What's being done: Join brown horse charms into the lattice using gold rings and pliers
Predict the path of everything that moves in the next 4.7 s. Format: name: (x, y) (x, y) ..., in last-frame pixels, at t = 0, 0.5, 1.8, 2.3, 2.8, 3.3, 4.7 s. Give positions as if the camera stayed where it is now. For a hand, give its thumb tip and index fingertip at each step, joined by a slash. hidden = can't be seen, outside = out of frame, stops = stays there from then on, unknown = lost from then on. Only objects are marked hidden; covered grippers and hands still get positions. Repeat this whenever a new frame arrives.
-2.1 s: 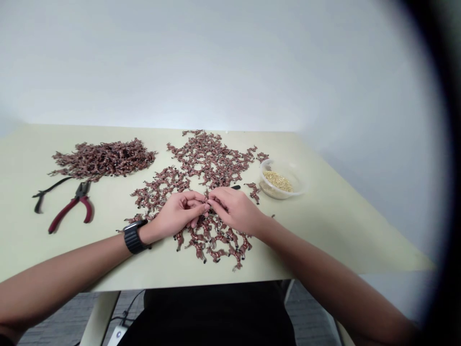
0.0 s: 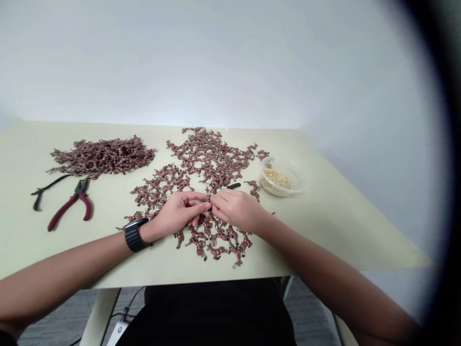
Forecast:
black-handled pliers: (233, 186) (233, 186) hidden (227, 194) (220, 183) (213, 191) (210, 193)
brown horse charm: (207, 201) (207, 201) (208, 200) (201, 195) (204, 193) (202, 197) (200, 194)
left hand: (210, 206)/(213, 204) (211, 206)/(214, 203) (210, 206)/(214, 201) (206, 196)/(206, 196) (207, 199)/(211, 192) (208, 200)/(205, 209) (208, 197)/(206, 206)
right hand: (214, 206)/(218, 209) (213, 207)/(217, 209) (214, 201)/(213, 209) (223, 204)/(242, 208) (237, 173)/(241, 189) (215, 193)/(217, 183) (210, 203)/(210, 184)

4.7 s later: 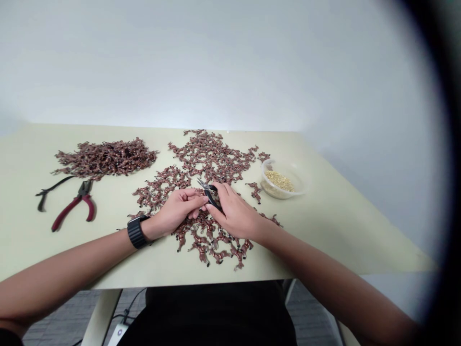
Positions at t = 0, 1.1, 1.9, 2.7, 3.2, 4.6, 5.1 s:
black-handled pliers: (211, 194) (224, 185) (218, 193) stops
left hand: (209, 198)/(207, 207) (203, 193)/(205, 197) (199, 190)/(201, 196) (200, 190)/(199, 200) (200, 191)/(200, 200) (199, 190)/(203, 197) (198, 189)/(203, 195)
right hand: (211, 205)/(211, 185) (222, 189)/(224, 184) (217, 201)/(215, 189) stops

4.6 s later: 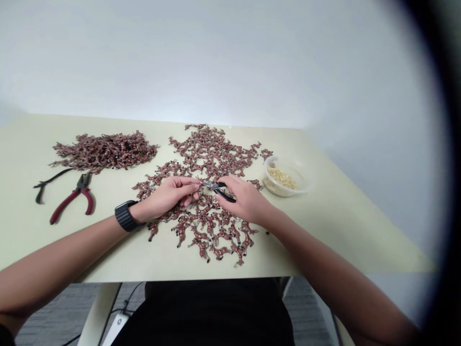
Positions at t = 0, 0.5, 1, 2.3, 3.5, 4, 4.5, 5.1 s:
left hand: (201, 186)/(204, 193) (200, 185)/(204, 191) (202, 188)/(205, 187) (197, 184)/(201, 188) (195, 183)/(198, 168) (199, 186)/(204, 181) stops
right hand: (219, 196)/(217, 188) (219, 196)/(217, 188) (214, 194)/(214, 192) (221, 195)/(218, 187) (218, 186)/(220, 193) (218, 195)/(218, 187) stops

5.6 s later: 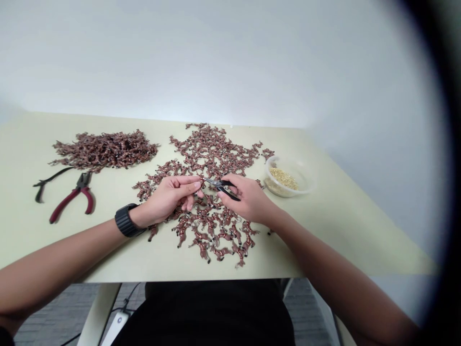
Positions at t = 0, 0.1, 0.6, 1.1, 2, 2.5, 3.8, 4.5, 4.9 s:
left hand: (200, 186)/(205, 184) (200, 186)/(205, 183) (197, 192)/(202, 175) (201, 186)/(206, 186) (202, 189)/(207, 186) (195, 192)/(200, 174) (195, 186)/(199, 172) (201, 187)/(204, 188) (202, 188)/(206, 187)
right hand: (221, 195)/(222, 189) (221, 195)/(222, 189) (218, 193)/(220, 200) (221, 192)/(223, 188) (222, 196)/(222, 191) (222, 191)/(221, 201) (221, 189)/(223, 196) (221, 194)/(223, 190) (220, 196)/(225, 194)

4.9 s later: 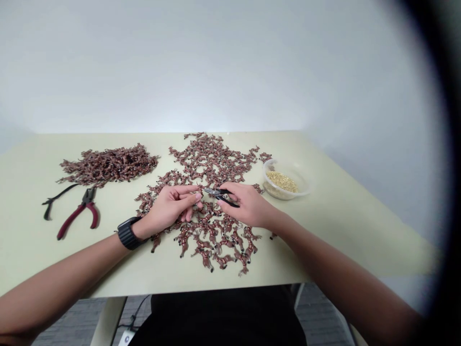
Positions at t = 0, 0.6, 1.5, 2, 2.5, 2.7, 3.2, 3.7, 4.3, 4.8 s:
left hand: (201, 197)/(206, 195) (199, 196)/(203, 191) (191, 204)/(201, 190) (199, 196)/(203, 193) (199, 196)/(202, 191) (200, 199)/(200, 184) (194, 197)/(198, 182) (199, 196)/(203, 191) (191, 202)/(199, 190) (198, 194)/(201, 186)
right hand: (220, 203)/(224, 201) (218, 200)/(223, 203) (218, 198)/(218, 212) (219, 203)/(222, 201) (214, 202)/(218, 205) (211, 200)/(214, 208) (220, 191)/(220, 205) (218, 202)/(221, 201) (219, 199)/(221, 213) (222, 194)/(225, 199)

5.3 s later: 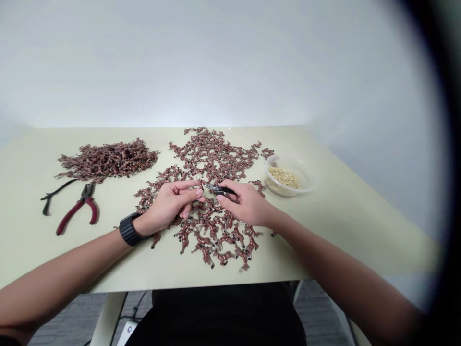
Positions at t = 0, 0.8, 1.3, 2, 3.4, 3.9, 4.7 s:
left hand: (201, 192)/(204, 185) (193, 193)/(199, 178) (199, 192)/(204, 186) (197, 189)/(203, 187) (203, 194)/(198, 190) (202, 194)/(199, 192) (201, 197)/(196, 197)
right hand: (219, 197)/(224, 201) (222, 190)/(223, 204) (219, 199)/(222, 197) (220, 200)/(224, 199) (219, 196)/(222, 195) (219, 197)/(221, 192) (216, 206)/(215, 194)

